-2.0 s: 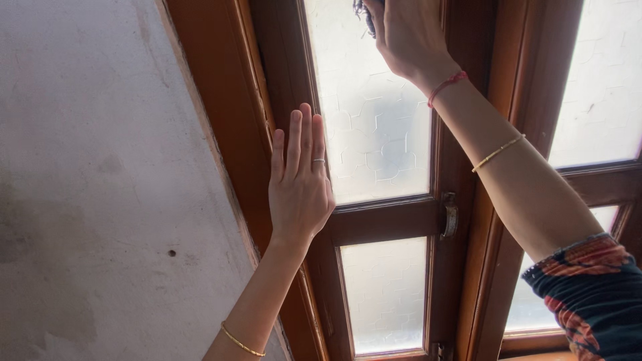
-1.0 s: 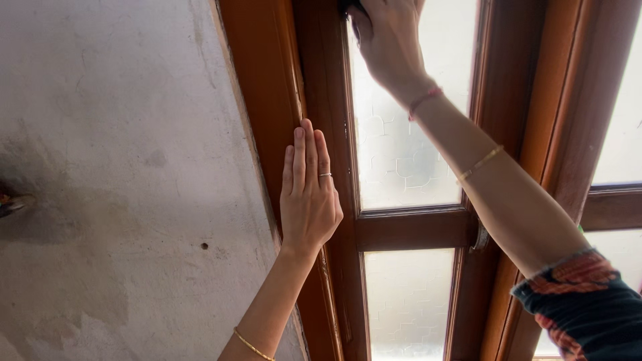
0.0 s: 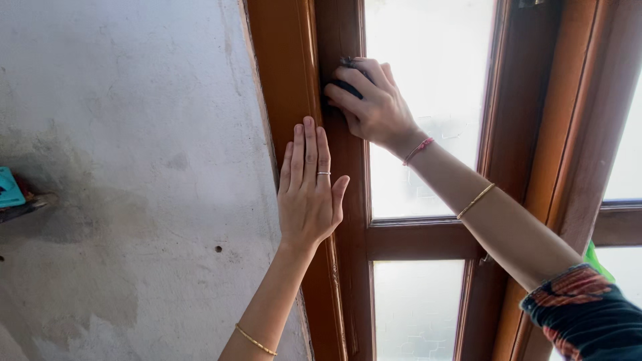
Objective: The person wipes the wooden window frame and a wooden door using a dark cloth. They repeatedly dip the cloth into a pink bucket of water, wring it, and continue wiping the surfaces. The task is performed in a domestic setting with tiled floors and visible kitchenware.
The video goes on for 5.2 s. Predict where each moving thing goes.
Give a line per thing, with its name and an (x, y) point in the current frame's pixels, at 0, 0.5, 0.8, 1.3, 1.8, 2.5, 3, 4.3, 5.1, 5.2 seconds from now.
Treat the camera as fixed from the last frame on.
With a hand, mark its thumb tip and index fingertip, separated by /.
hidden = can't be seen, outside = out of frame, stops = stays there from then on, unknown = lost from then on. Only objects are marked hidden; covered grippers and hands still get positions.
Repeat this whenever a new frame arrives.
dark cloth: (344, 84) (339, 101) (335, 112) outside (292, 129) outside outside outside outside outside
left hand: (345, 175)/(318, 132) (302, 116)/(284, 69) (287, 98)/(263, 50) (294, 120)/(241, 53) (283, 127)/(225, 56) (322, 17)/outside (317, 13)/outside outside outside outside

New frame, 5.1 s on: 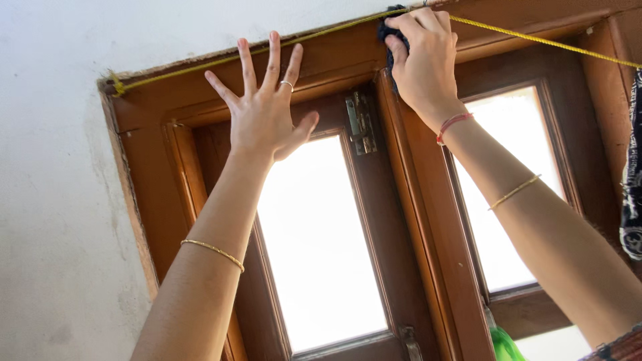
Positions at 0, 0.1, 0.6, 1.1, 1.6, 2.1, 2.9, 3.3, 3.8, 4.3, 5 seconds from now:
dark cloth: (392, 35) (374, 66) (371, 81) (320, 103) (246, 120) (234, 128) (297, 110) (212, 145) (224, 139) (335, 138) (324, 163)
yellow clothesline: (421, 10) (379, 47) (363, 58) (337, 83) (342, 105) stops
left hand: (317, 117)/(298, 49) (301, 93)/(293, 44) (290, 87)/(292, 43) (223, 116)/(253, 71) (180, 127)/(195, 81) (172, 127)/(164, 85) (186, 149)/(174, 97) (183, 143)/(168, 98) (179, 146)/(170, 100) (182, 148)/(170, 99) (219, 203)/(216, 154)
right hand: (390, 40)/(385, 31) (381, 75)/(376, 69) (366, 107)/(378, 112) (317, 120)/(313, 111) (267, 128)/(255, 126) (257, 133)/(234, 131) (303, 123)/(297, 109) (210, 146)/(218, 127) (228, 146)/(223, 132) (339, 119)/(346, 110) (326, 148)/(331, 140)

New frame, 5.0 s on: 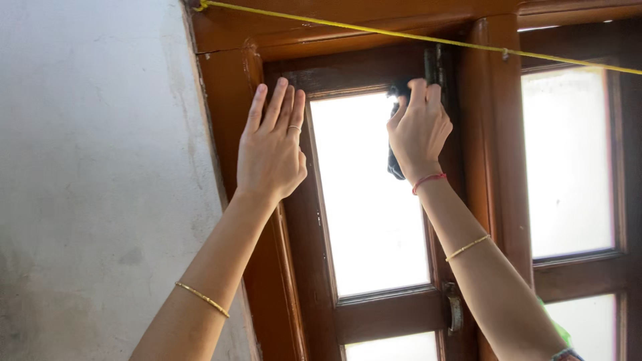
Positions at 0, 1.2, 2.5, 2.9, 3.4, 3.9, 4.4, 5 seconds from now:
dark cloth: (398, 115) (319, 115) (333, 191) (335, 164) (366, 134) (391, 217) (415, 107) (427, 220)
left hand: (293, 144)/(298, 91) (296, 141)/(289, 101) (307, 242)/(299, 206) (302, 249)/(300, 212) (349, 242)/(334, 206) (371, 240)/(363, 204) (379, 228)/(381, 182) (392, 243)/(395, 196)
right hand: (403, 99)/(411, 91) (311, 112)/(318, 101) (327, 199)/(320, 173) (334, 171)/(322, 151) (363, 136)/(347, 123) (394, 225)/(379, 203) (409, 105)/(408, 81) (427, 202)/(426, 187)

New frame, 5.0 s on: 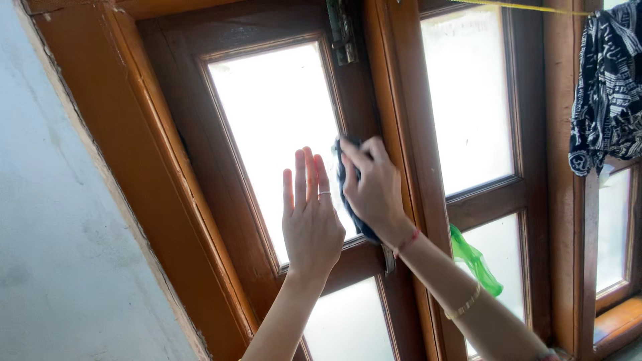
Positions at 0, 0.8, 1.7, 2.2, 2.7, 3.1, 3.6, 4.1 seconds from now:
dark cloth: (350, 175) (361, 256) (289, 278) (357, 259) (357, 261) (375, 311) (376, 288) (300, 297)
left hand: (318, 204)/(313, 156) (298, 302)/(285, 266) (288, 316)/(272, 281) (261, 324)/(271, 283) (256, 335)/(270, 286) (289, 344)/(290, 296) (298, 357)/(302, 304) outside/(282, 317)
right hand: (347, 158)/(345, 142) (358, 253)/(360, 239) (300, 283)/(286, 265) (355, 255)/(355, 241) (359, 264)/(344, 243) (374, 306)/(373, 280) (377, 295)/(381, 272) (298, 319)/(299, 291)

